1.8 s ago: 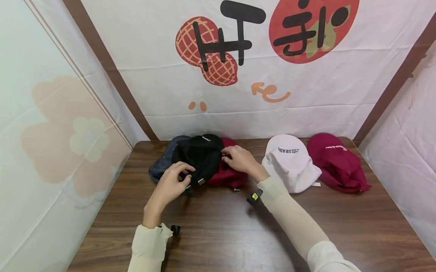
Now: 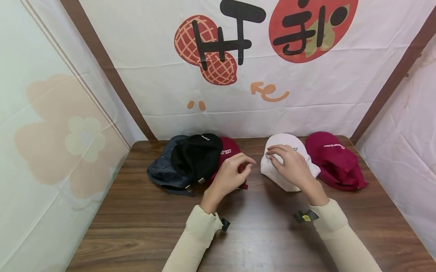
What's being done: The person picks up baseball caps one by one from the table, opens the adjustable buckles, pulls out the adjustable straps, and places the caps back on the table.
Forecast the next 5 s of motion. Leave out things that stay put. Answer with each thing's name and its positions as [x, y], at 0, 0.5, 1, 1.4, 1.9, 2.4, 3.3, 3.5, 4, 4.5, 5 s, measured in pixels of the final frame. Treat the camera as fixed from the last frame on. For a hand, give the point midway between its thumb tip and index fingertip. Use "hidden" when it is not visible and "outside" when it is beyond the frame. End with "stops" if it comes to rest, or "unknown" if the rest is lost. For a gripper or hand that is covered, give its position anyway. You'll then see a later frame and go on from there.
white COLORADO baseball cap: [288, 161] [288, 161] [288, 161] [287, 161] [286, 163] [283, 166] [283, 169] [282, 169] [281, 168] [277, 162] [273, 158]
left hand: [244, 164] [260, 163] [269, 167] [273, 165] [272, 168] [269, 164] [265, 177] [260, 175] [258, 171] [254, 161] [248, 156]
right hand: [259, 155] [280, 158] [290, 165] [290, 169] [286, 169] [283, 166] [282, 152] [281, 151] [283, 151] [274, 169] [266, 178]

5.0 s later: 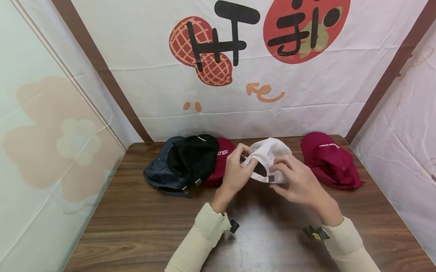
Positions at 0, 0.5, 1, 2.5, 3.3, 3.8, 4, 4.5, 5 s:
white COLORADO baseball cap: [269, 159] [266, 156] [266, 180] [260, 205] [258, 203] [259, 205] [259, 205] [260, 208] [260, 208]
left hand: [244, 156] [242, 151] [243, 151] [251, 162] [250, 163] [249, 162] [247, 162] stops
right hand: [262, 178] [272, 163] [279, 155] [257, 164] [259, 158] [251, 161] [251, 161] [249, 164] [249, 165]

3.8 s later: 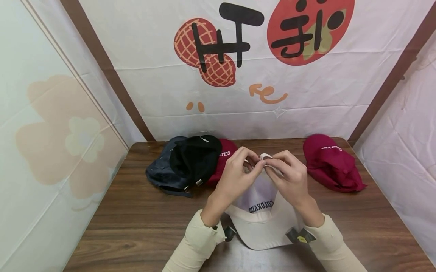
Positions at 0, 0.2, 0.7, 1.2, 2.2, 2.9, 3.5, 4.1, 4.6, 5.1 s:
white COLORADO baseball cap: [262, 205] [262, 205] [263, 208] [263, 208] [261, 211] [262, 210] [262, 212] stops
left hand: [252, 163] [251, 162] [249, 163] [249, 162] [241, 158] [247, 165] [247, 166] [240, 163] [242, 164] [248, 166]

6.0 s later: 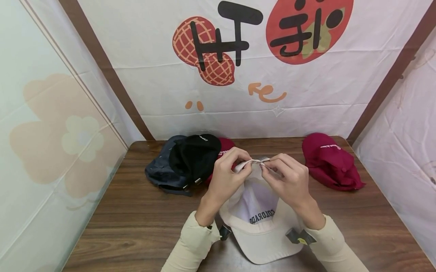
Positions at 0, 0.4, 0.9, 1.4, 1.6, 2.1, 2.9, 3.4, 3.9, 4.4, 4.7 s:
white COLORADO baseball cap: [260, 212] [260, 213] [261, 212] [262, 211] [261, 211] [262, 210] [263, 209] [263, 209] [263, 210] [257, 209] [252, 204]
left hand: [242, 162] [241, 162] [239, 161] [232, 157] [234, 157] [242, 163] [247, 177] [245, 169] [242, 167] [234, 160] [229, 156]
right hand: [256, 166] [257, 166] [258, 166] [262, 163] [262, 162] [262, 160] [263, 160] [261, 160] [261, 163] [255, 163] [255, 164]

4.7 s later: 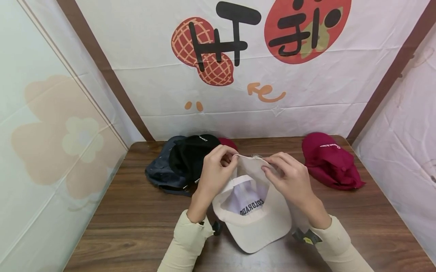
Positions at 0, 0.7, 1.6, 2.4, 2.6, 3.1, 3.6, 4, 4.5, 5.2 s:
white COLORADO baseball cap: [251, 204] [243, 198] [247, 191] [262, 164] [263, 159] [263, 148] [262, 145] [263, 152] [265, 159] [263, 159]
left hand: [228, 156] [220, 150] [221, 148] [230, 143] [232, 143] [236, 144] [244, 149] [252, 160] [258, 168] [258, 173]
right hand: [254, 164] [255, 175] [264, 180] [279, 161] [281, 157] [280, 150] [278, 147] [279, 150] [282, 155] [279, 157]

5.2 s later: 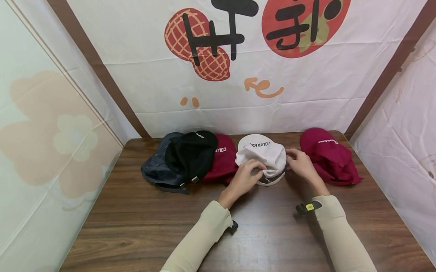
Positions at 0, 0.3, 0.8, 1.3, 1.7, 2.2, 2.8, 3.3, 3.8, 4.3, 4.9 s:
burgundy baseball cap with script lettering: [330, 156] [330, 156] [330, 156] [330, 156] [330, 156] [330, 156] [330, 156] [330, 156] [328, 158] [324, 159] [322, 166]
left hand: [255, 171] [255, 172] [255, 174] [259, 174] [269, 171] [284, 163] [295, 158] [303, 159] [304, 160] [304, 162] [302, 158]
right hand: [277, 154] [276, 156] [276, 157] [277, 158] [284, 158] [303, 158] [326, 159] [331, 164] [328, 168] [324, 169] [321, 164]

